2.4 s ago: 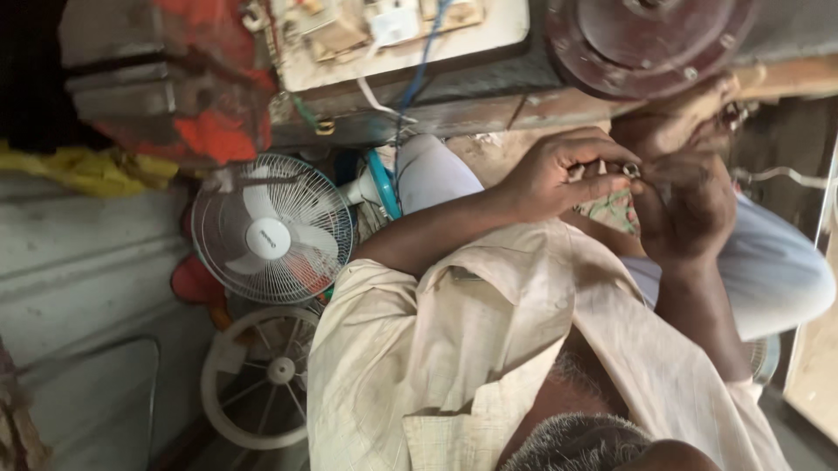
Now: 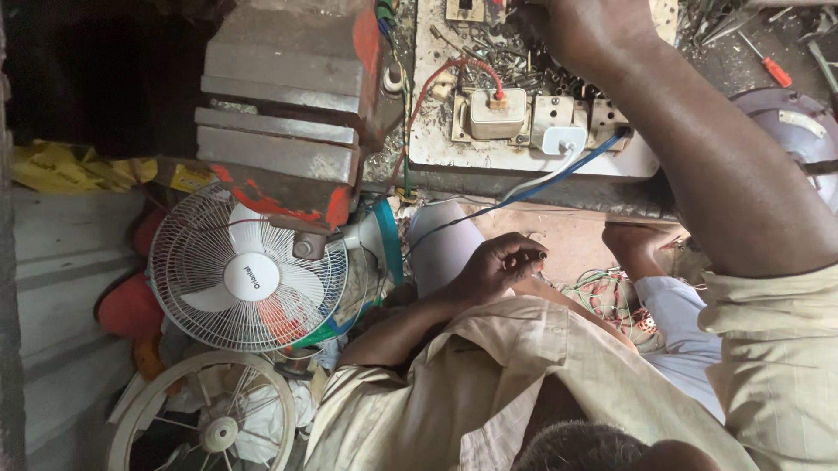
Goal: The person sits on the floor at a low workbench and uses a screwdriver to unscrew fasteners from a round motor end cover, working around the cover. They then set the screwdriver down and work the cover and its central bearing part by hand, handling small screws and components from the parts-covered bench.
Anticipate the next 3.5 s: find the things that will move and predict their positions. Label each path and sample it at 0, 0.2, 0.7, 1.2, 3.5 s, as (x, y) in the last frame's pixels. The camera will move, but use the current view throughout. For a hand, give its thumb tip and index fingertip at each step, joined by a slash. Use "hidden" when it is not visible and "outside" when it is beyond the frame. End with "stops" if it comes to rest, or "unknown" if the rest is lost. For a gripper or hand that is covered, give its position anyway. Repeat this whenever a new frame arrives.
small metal bushing: (541, 255) (545, 255) (542, 254) (571, 264) hidden
left hand: (543, 265)/(547, 253) (545, 265)/(551, 253) (543, 264)/(549, 253) (566, 274)/(572, 257) unknown

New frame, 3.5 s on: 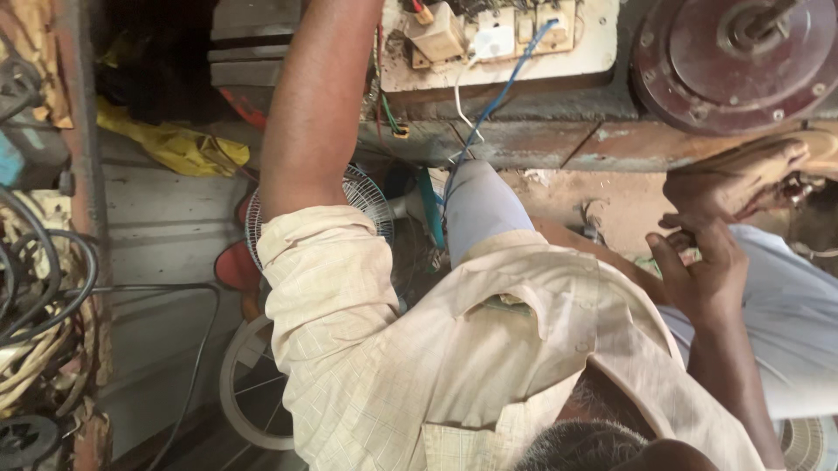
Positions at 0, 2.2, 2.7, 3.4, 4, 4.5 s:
right hand: (652, 238)/(670, 226) (613, 219)/(621, 198) (610, 222)/(620, 200) (618, 234)/(626, 212) (756, 54)/(806, 26) (746, 34)/(774, 15)

